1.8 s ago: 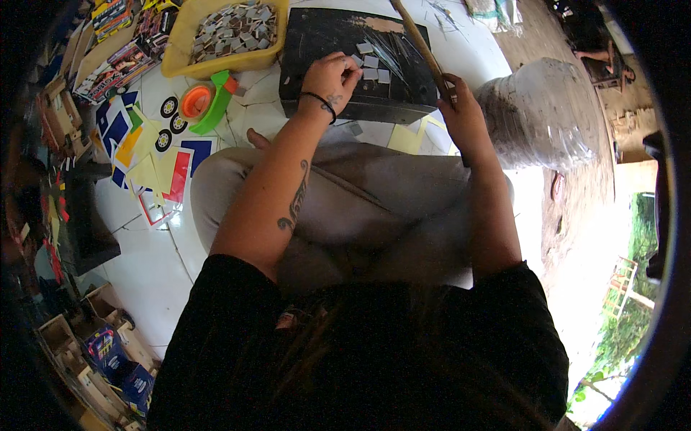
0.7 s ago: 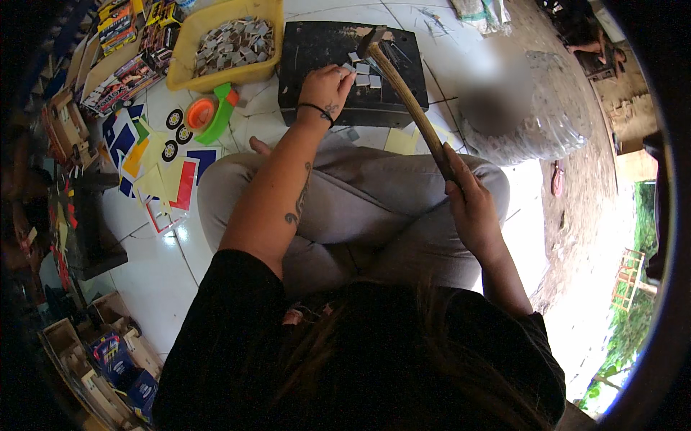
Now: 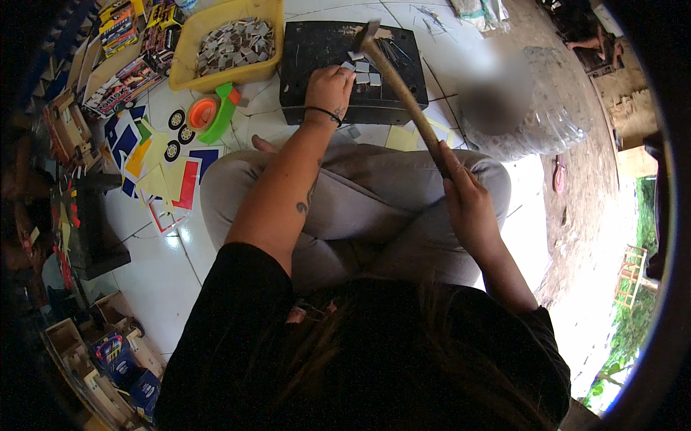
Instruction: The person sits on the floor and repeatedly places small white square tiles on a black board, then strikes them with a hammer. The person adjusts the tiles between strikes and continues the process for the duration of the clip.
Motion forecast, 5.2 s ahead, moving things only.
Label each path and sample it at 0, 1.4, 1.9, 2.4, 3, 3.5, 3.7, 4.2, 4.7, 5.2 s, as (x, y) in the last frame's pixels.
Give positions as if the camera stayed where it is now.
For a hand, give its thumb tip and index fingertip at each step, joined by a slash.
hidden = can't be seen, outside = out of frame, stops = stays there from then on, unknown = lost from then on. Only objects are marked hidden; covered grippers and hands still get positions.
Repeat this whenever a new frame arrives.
hammer with wooden handle: (413, 108) (423, 77) (423, 77) (423, 77) (423, 77) (423, 77) (423, 77) (423, 77) (419, 67) (413, 103)
small white square tile: (348, 67) (348, 67) (335, 75) (345, 74) (347, 74) (347, 74) (346, 75) (345, 73) (340, 76) hidden
thin metal nail: hidden hidden hidden hidden (360, 56) (355, 68) (353, 69) hidden hidden hidden
left hand: (354, 76)/(349, 75) (326, 50)/(313, 43) (336, 81)/(334, 74) (349, 84)/(346, 75) (349, 83)/(345, 80) (349, 83)/(343, 80) (349, 84)/(343, 80) (351, 79)/(344, 74) stops
right hand: (447, 183)/(446, 142) (397, 83)/(401, 70) (387, 74)/(390, 77) (386, 69)/(389, 71) (362, 65)/(361, 61) (359, 68)/(360, 66) (356, 70)/(357, 68) (354, 72)/(356, 68) (433, 110)/(437, 89) (452, 170)/(452, 140)

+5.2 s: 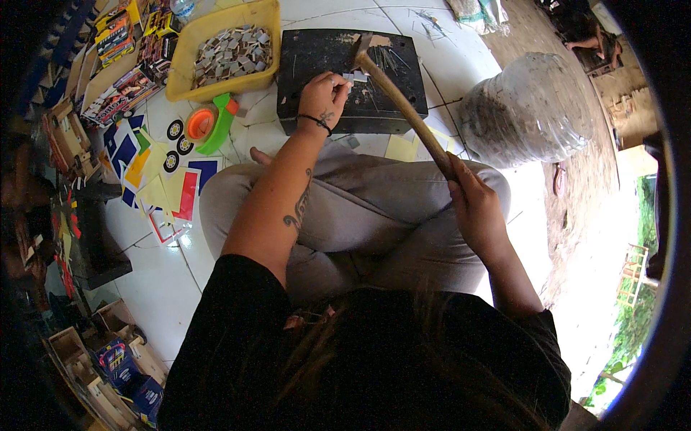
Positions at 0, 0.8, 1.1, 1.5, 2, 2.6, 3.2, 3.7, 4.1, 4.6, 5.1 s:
hammer with wooden handle: (412, 116) (429, 94) (435, 86) (428, 85) (427, 88) (427, 88) (427, 88) (427, 88) (428, 86) (416, 125) (418, 128)
left hand: (348, 84)/(344, 85) (348, 85)/(343, 86) (348, 87)/(344, 85) (275, 45)/(260, 38) (345, 90)/(338, 84) (350, 97)/(345, 93) (350, 98)/(342, 94) (352, 91)/(347, 87) stops

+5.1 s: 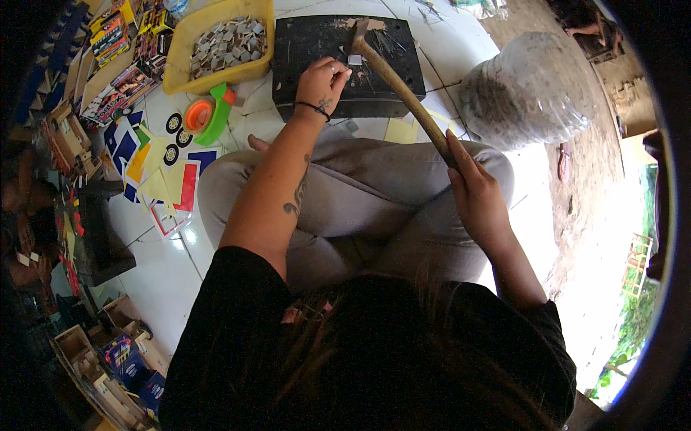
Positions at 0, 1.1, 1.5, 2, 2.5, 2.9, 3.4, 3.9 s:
hammer with wooden handle: (413, 106) (408, 111) (430, 64) (419, 63) stops
small white square tile: (347, 48) (347, 48) (347, 48) (347, 49) (339, 73) (345, 75) (346, 74) (337, 72)
thin metal nail: hidden hidden hidden hidden (364, 59) (354, 59) (348, 65) hidden
left hand: (349, 73)/(343, 74) (349, 74)/(342, 75) (326, 70)/(325, 62) (349, 54)/(339, 43) (339, 79)/(332, 74) (346, 79)/(338, 75) (347, 79)/(341, 76) (347, 71)/(343, 67)
right hand: (452, 175)/(454, 131) (447, 172)/(446, 131) (443, 100)/(442, 68) (367, 82)/(369, 80) (365, 71)/(370, 67) (356, 62)/(360, 61) (352, 64)/(356, 61) (373, 67)/(377, 49)

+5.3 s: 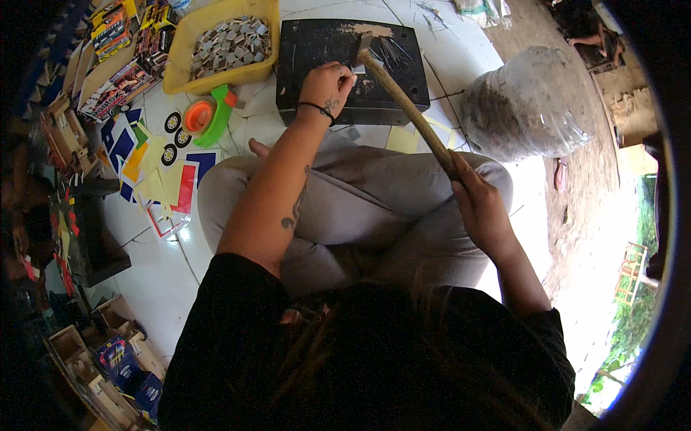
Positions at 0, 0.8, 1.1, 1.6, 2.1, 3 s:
hammer with wooden handle: (413, 113) (433, 78) (425, 71) (430, 80) stops
small white square tile: (344, 78) (330, 75) hidden hidden hidden hidden
small white square tile: (358, 69) (358, 69) (358, 69) (339, 75) (350, 80) (349, 76)
left hand: (354, 79)/(349, 80) (336, 73)/(330, 67) (299, 34)/(281, 20) (339, 79)/(335, 69) (349, 85)/(343, 79) (353, 79)/(350, 73)
right hand: (459, 184)/(459, 148) (450, 117)/(452, 90) (422, 97)/(424, 74) (369, 74)/(374, 71) (365, 68)/(368, 69) (358, 75)/(360, 66)

